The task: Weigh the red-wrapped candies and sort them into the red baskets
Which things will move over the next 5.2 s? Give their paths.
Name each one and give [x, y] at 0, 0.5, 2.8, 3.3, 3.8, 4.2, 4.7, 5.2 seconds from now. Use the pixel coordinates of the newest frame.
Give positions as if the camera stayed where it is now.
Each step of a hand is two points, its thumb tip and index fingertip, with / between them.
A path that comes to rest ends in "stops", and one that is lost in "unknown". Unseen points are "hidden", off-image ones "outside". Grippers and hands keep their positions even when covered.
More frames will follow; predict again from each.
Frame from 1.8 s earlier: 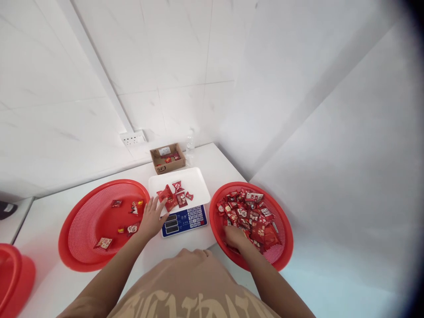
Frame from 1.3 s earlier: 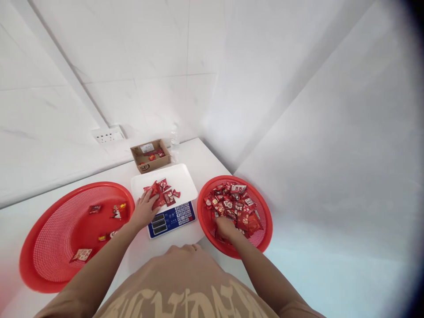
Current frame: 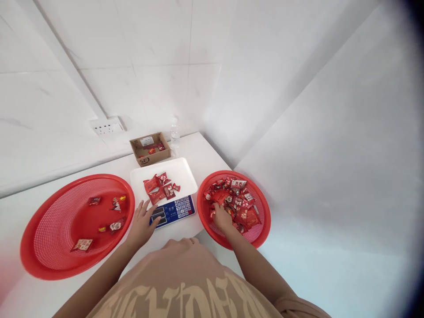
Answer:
red plastic basket: outside outside hidden [65, 199] [75, 204] stops
handful of red-wrapped candies: [154, 188] [154, 188] [154, 188] [154, 188] [154, 188] [155, 187] [120, 189] [109, 201]
right hand: [214, 213]/[213, 205] [213, 211]/[211, 204] [204, 206]/[203, 197] [195, 211]/[197, 199] stops

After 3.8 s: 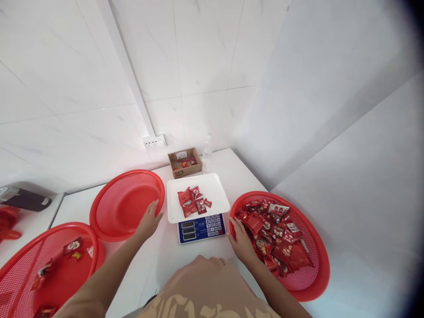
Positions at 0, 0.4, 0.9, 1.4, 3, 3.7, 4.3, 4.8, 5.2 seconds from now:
handful of red-wrapped candies: [187, 202] [188, 199] [160, 196] [149, 205] stops
handful of red and white candies: [200, 201] [200, 201] [200, 201] [202, 201] hidden [138, 219] stops
handful of red candy packets: hidden hidden hidden hidden hidden hidden [261, 216] [229, 204] [197, 201]
left hand: [162, 210]/[158, 201] [192, 210]/[191, 195] [160, 200]/[157, 191] [201, 212]/[199, 192] [145, 206]/[138, 199] [177, 214]/[173, 202] [182, 222]/[182, 214] [207, 217]/[206, 211] [194, 219]/[194, 203]
right hand: [229, 232]/[229, 219] [229, 232]/[228, 219] [229, 232]/[229, 219] [229, 232]/[228, 219] [252, 235]/[249, 219] [236, 227]/[238, 212] [253, 213]/[253, 211] [223, 204]/[223, 201] [208, 209]/[209, 195]

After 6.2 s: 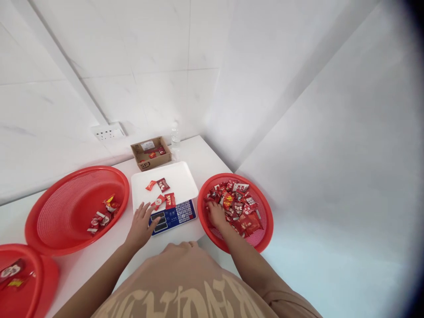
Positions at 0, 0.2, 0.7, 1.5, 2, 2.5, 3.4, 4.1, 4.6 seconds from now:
red plastic basket: [78, 209] [78, 209] [78, 209] [78, 209] [78, 209] [78, 209] [78, 209] [79, 221] [73, 237]
handful of red candy packets: hidden [215, 208] [182, 212] [190, 205] [174, 193] stops
left hand: [158, 217]/[156, 207] [154, 221]/[152, 211] [181, 214]/[179, 207] [160, 198]/[157, 187] [149, 208]/[145, 196] [171, 205]/[165, 184] [170, 202]/[172, 191] [84, 243]/[80, 234] [94, 237]/[88, 226]
right hand: [209, 210]/[205, 206] [216, 205]/[214, 200] [185, 208]/[186, 203] [186, 205]/[189, 202] [190, 200]/[191, 188] [199, 224]/[200, 208] stops

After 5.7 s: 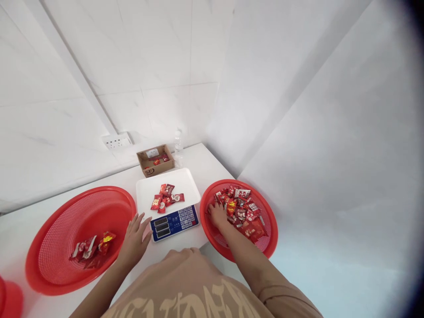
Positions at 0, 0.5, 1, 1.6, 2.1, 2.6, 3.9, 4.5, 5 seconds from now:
bunch of red-wrapped candies: hidden [218, 209] [202, 211] [202, 215] [198, 215] [209, 219] hidden hidden hidden
bunch of red-wrapped candies: hidden hidden hidden hidden hidden hidden hidden [246, 212] [231, 212]
left hand: [150, 230]/[151, 219] [176, 222]/[178, 213] [198, 206]/[193, 206] [202, 214]/[198, 210] [197, 213]/[194, 209] [205, 219]/[199, 217] [175, 228]/[172, 224] [176, 228]/[174, 225] [179, 230]/[178, 229]
right hand: [209, 214]/[208, 208] [219, 207]/[220, 205] [213, 218]/[212, 204] [204, 220]/[208, 209] [210, 213]/[210, 209] [215, 212]/[214, 212] [223, 221]/[220, 207] [240, 207]/[238, 205] unknown

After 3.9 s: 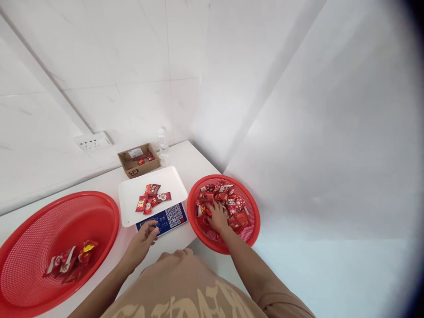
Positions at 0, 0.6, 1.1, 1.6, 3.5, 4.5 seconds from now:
bunch of red-wrapped candies: hidden [231, 205] [216, 207] [193, 210] hidden hidden
left hand: [160, 228]/[158, 225] [161, 228]/[159, 226] [165, 230]/[164, 229] [198, 211]/[196, 204] [169, 214]/[167, 210] [160, 225]/[161, 225]
right hand: [210, 216]/[207, 203] [225, 201]/[223, 200] unknown

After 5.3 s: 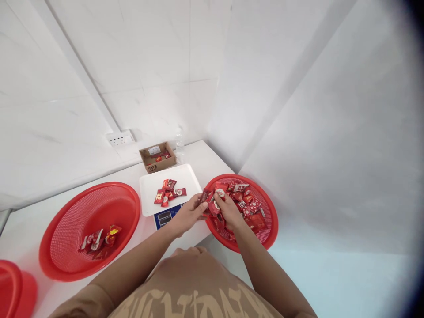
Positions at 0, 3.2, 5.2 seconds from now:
red plastic basket: [12, 290] [67, 204] [99, 204]
bunch of red-wrapped candies: [212, 200] [222, 201] [228, 211]
left hand: [209, 201]/[210, 196] [108, 213]/[103, 211] [180, 191]/[178, 187]
right hand: [214, 193]/[213, 197] [218, 197]/[217, 197] [224, 206]/[225, 204]

